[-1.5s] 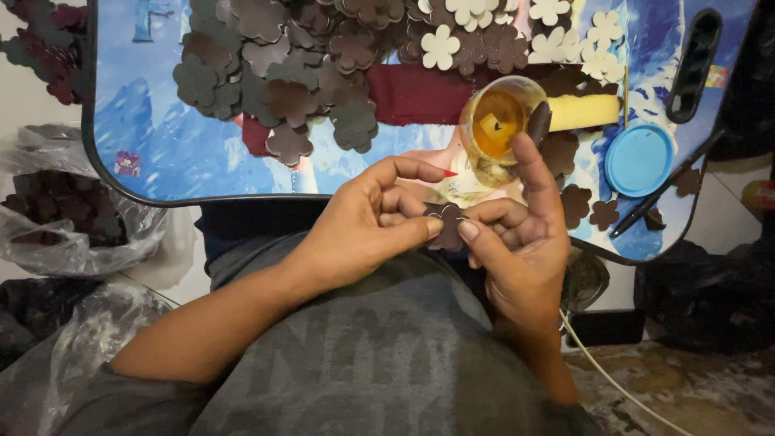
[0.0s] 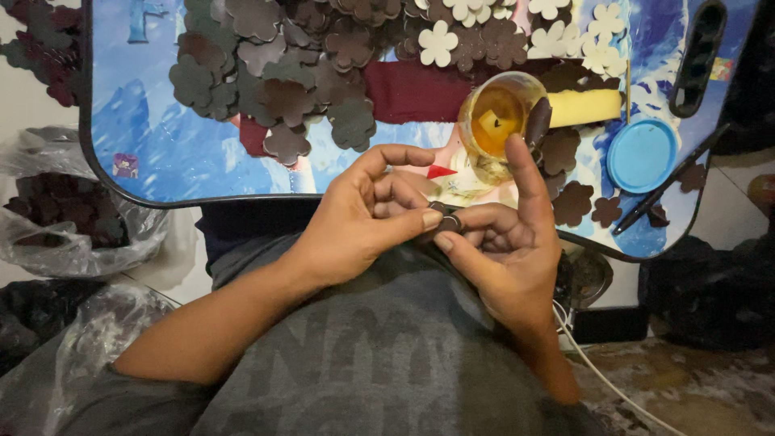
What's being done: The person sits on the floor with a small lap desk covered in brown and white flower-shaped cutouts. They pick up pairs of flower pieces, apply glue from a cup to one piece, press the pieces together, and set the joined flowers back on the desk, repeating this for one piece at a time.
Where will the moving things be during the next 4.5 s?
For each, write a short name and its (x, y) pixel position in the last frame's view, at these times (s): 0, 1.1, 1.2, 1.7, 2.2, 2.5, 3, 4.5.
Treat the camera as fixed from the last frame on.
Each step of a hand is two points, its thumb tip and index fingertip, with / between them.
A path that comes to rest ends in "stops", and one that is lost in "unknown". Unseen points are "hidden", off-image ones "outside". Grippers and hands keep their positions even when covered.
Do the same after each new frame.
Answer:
layered brown flower cutout: (444, 222) outside outside outside outside hidden hidden hidden
small brown and white flower cutout: hidden (438, 44) (438, 44) (439, 46) (451, 73) (442, 185) (435, 197) (441, 215)
left hand: (430, 217)/(430, 162) (423, 43)/(439, 3) (420, 44)/(437, 5) (425, 45)/(436, 14) (427, 87)/(419, 64) (425, 182)/(427, 116) (414, 189)/(420, 117) (337, 162)/(333, 129)
right hand: (447, 240)/(520, 145) (460, 151)/(498, 116) (456, 151)/(495, 116) (462, 187)/(511, 149) (493, 248)/(508, 214) (481, 233)/(473, 206) (464, 233)/(441, 200) (462, 224)/(531, 178)

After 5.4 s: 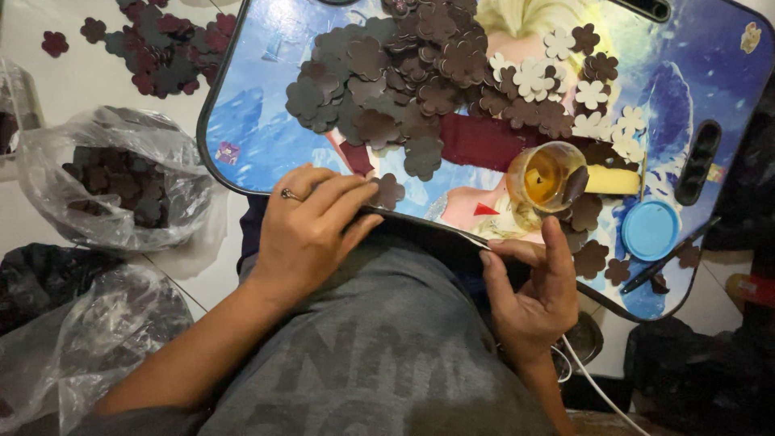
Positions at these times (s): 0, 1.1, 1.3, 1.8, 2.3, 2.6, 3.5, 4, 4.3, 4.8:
small brown and white flower cutout: (475, 242) (480, 243) (477, 244) (472, 254) (443, 231) (441, 201) (449, 256) (440, 266) (430, 278) (490, 270)
large brown flower cutout: hidden hidden hidden hidden hidden hidden (464, 237) (456, 246) (446, 244) (446, 245)
large brown flower cutout: hidden (443, 178) (442, 168) (444, 159) (434, 174) stops
left hand: (375, 219)/(369, 187) (427, 168)/(420, 158) (429, 166)/(427, 151) (423, 201)/(444, 171) (423, 196)/(423, 178) (420, 188)/(410, 177) (446, 232)/(454, 221) (449, 240)/(457, 214) (436, 223)/(451, 193) (435, 223)/(445, 194)
right hand: (486, 255)/(558, 217) (494, 256)/(565, 220) (490, 258)/(564, 219) (484, 267)/(556, 214) (455, 237)/(496, 174) (451, 204)/(473, 130) (467, 260)/(518, 184) (452, 276)/(466, 248) (453, 293)/(481, 255) (513, 281)/(564, 213)

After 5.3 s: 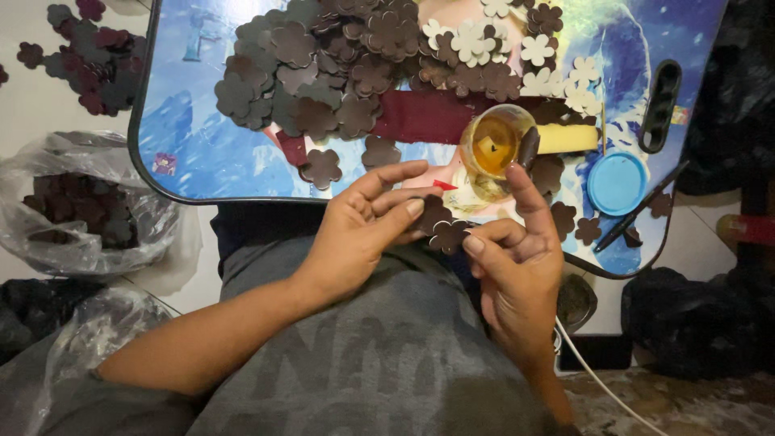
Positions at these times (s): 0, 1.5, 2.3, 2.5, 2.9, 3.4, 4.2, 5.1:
small brown and white flower cutout: (449, 236) (433, 216) (431, 226) (430, 228) (431, 227) (431, 231) (434, 228) (424, 239)
large brown flower cutout: (432, 217) (433, 220) (431, 227) (430, 229) (431, 230) (431, 232) (434, 230) (424, 239)
left hand: (413, 205)/(422, 168) (426, 222)/(428, 165) (423, 229)/(419, 172) (423, 231)/(420, 178) (425, 234)/(425, 183) (424, 232)/(422, 179) (427, 250)/(417, 172) (420, 264)/(416, 178)
right hand: (472, 243)/(513, 173) (455, 223)/(517, 160) (449, 230)/(497, 162) (450, 228)/(494, 162) (448, 235)/(507, 164) (471, 222)/(510, 166) (450, 236)/(496, 167) (440, 234)/(478, 164)

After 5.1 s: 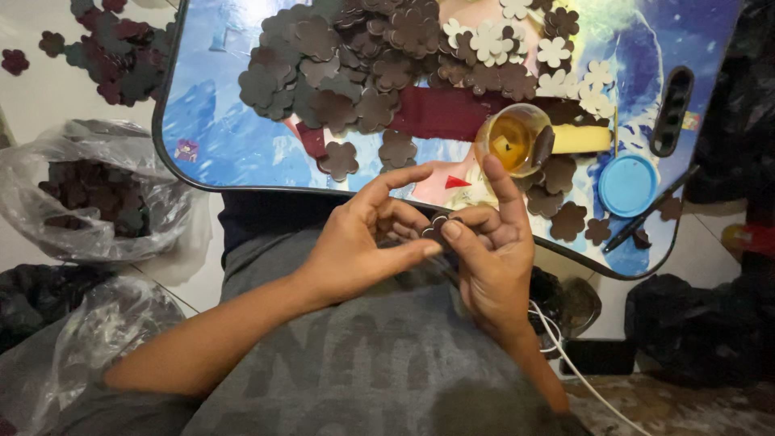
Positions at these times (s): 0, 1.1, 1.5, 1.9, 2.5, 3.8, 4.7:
small brown and white flower cutout: (438, 229) outside hidden hidden hidden hidden hidden
large brown flower cutout: (438, 229) outside hidden hidden hidden hidden hidden
left hand: (432, 254)/(430, 171) (398, 57)/outside (452, 65)/(468, 46) (449, 72)/(455, 57) (454, 87)/(448, 73) (448, 188)/(446, 199) (440, 187)/(440, 198)
right hand: (452, 227)/(491, 161) (519, 196)/(561, 160) (476, 165)/(518, 141) (476, 160)/(516, 145) (481, 210)/(516, 199) (483, 231)/(465, 203) (501, 255)/(511, 217)

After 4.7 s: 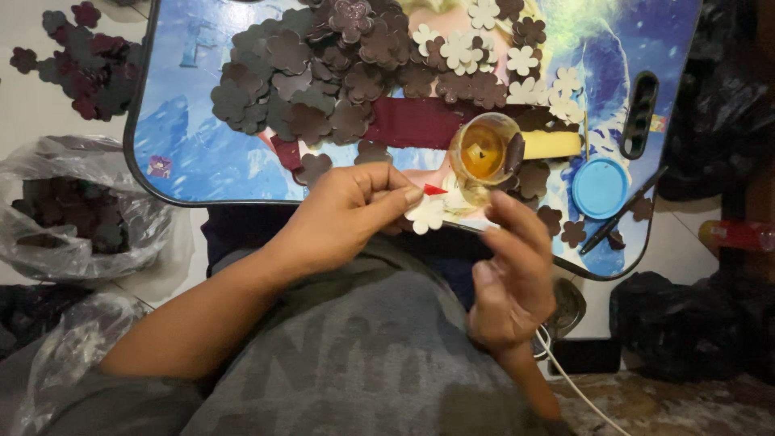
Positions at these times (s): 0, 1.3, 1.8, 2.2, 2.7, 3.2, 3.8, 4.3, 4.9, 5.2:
large brown flower cutout: (373, 154) hidden hidden (350, 173) (393, 223) (401, 231) (399, 225) stops
small brown and white flower cutout: (425, 214) (383, 206) (375, 196) (381, 211) (405, 234) (403, 232) (400, 227) stops
left hand: (413, 196)/(414, 206) (372, 152)/(378, 131) (341, 114)/(333, 104) (326, 160)/(324, 160) (374, 216)/(391, 181) (381, 222)/(391, 172) (368, 211)/(385, 173) (382, 221)/(379, 165) (385, 228)/(372, 162) (387, 232)/(374, 164)
right hand: (474, 262)/(479, 225) (396, 214)/(416, 160) (393, 196)/(409, 136) (401, 214)/(455, 133) (427, 237)/(471, 155) (427, 232)/(467, 155) (423, 227)/(460, 155) (417, 225)/(456, 152) (412, 245)/(457, 162) (413, 237)/(457, 160)

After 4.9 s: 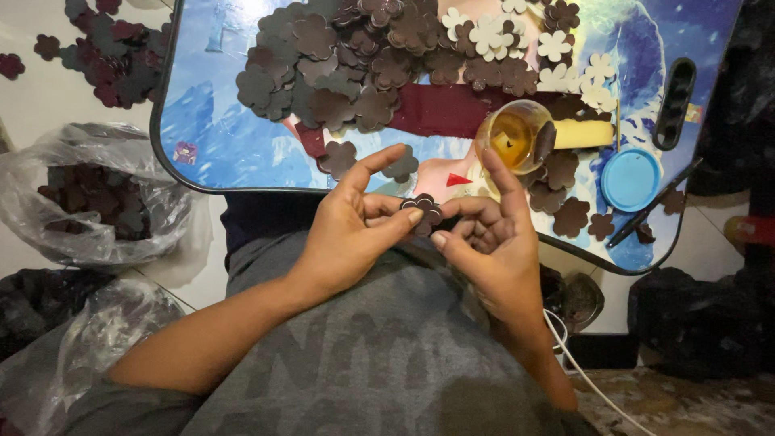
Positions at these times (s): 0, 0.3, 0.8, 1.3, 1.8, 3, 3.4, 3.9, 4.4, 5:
large brown flower cutout: (421, 213) (425, 214) (441, 221) (457, 225) (478, 226) (488, 217) hidden hidden hidden hidden
small brown and white flower cutout: (421, 214) (425, 215) (441, 222) (457, 227) (478, 227) (488, 217) hidden hidden hidden hidden
left hand: (413, 217)/(400, 151) (414, 221)/(401, 153) (423, 227)/(413, 159) (444, 231)/(440, 160) (458, 235)/(457, 163) (470, 224)/(480, 141) outside (472, 82)/(478, 63) (494, 84)/(494, 69) (445, 123)/(449, 109)
right hand: (440, 235)/(488, 151) (441, 227)/(487, 149) (456, 230)/(497, 153) (471, 232)/(517, 154) (491, 232)/(541, 157) (505, 231)/(564, 159) (539, 212)/(595, 158) (538, 160)/(577, 133) (489, 163)/(532, 135) (497, 189)/(541, 163)

